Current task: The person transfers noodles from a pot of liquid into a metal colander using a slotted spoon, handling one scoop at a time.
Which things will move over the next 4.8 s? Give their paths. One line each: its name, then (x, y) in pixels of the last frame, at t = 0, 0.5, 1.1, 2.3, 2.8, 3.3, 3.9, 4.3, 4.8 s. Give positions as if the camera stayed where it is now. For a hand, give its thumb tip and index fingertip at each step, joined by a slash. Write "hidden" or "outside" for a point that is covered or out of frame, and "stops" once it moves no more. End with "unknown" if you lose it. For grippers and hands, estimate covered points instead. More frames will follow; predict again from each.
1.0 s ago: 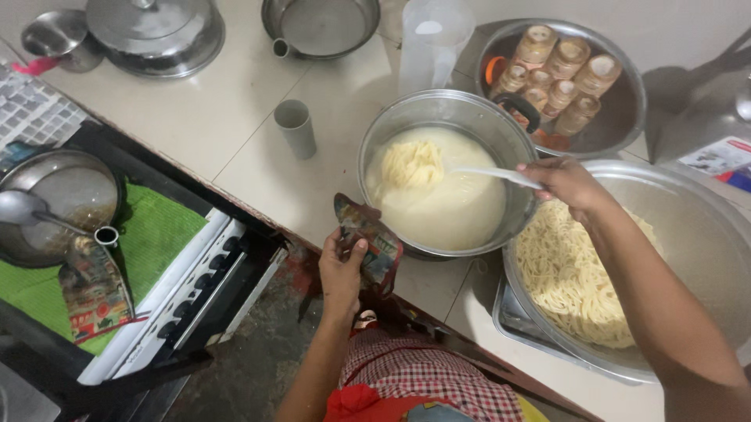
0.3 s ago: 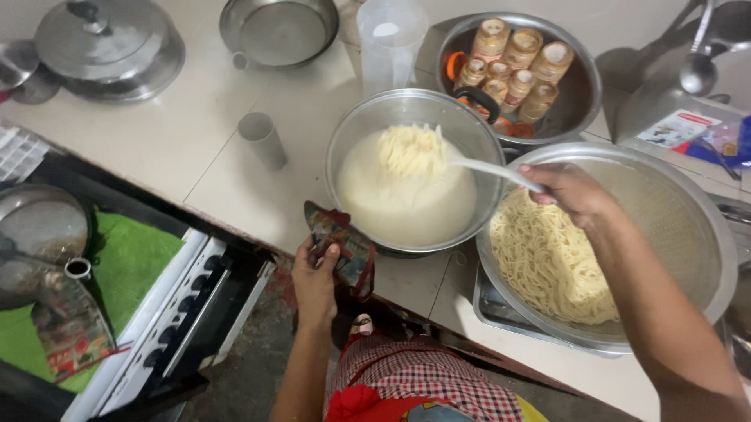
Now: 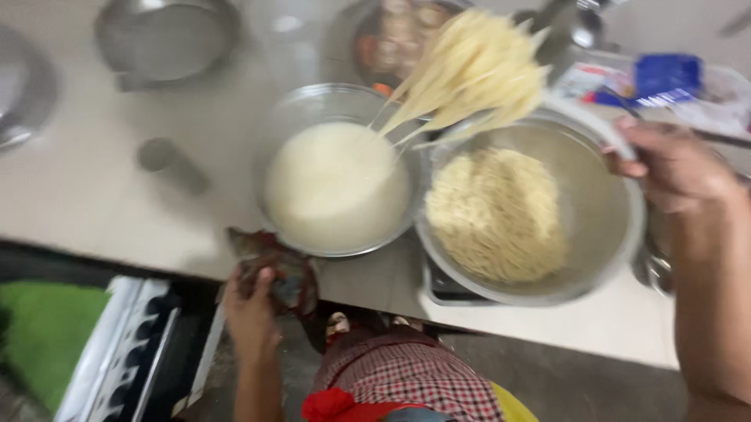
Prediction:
white plastic slotted pasta spoon: (561, 108) (619, 197) (629, 199) (424, 174) (372, 178) (327, 182) (315, 187) (308, 188) (307, 189)
scoop of noodles: hidden hidden hidden hidden hidden (288, 198) (279, 206) stops
right hand: (626, 130)/(611, 147) (687, 231)/(700, 224) (670, 245)/(678, 251) (493, 190)/(489, 192) (379, 154)/(379, 152) (349, 190)/(352, 171) (336, 193)/(345, 171) (326, 195)/(333, 173) (325, 195)/(333, 172)

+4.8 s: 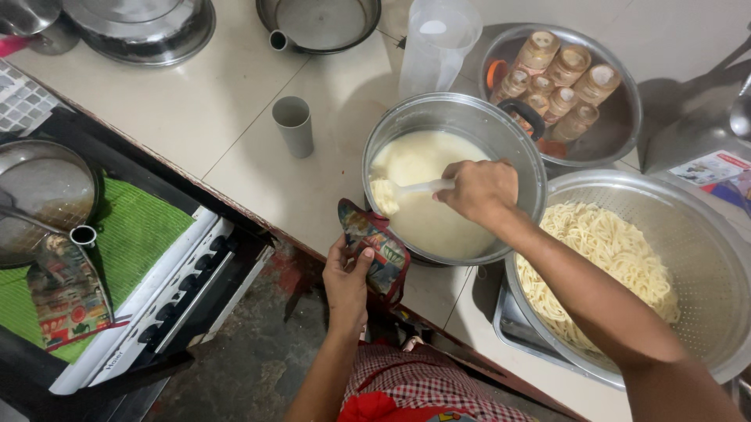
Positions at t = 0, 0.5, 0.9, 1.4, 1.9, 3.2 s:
white plastic slotted pasta spoon: (420, 188) (435, 186) (433, 174) (429, 171) (441, 179) outside
patterned pot holder: (375, 249) (375, 249) (374, 248) (375, 250) (374, 252) (362, 262)
left hand: (370, 250)/(349, 232) (370, 250)/(350, 233) (368, 250)/(348, 232) (369, 251)/(351, 234) (368, 251)/(347, 233) (356, 259)/(349, 240)
right hand: (437, 199)/(449, 180) (469, 198)/(479, 188) (464, 186)/(477, 169) (455, 180)/(469, 160) (476, 189)/(485, 178) outside

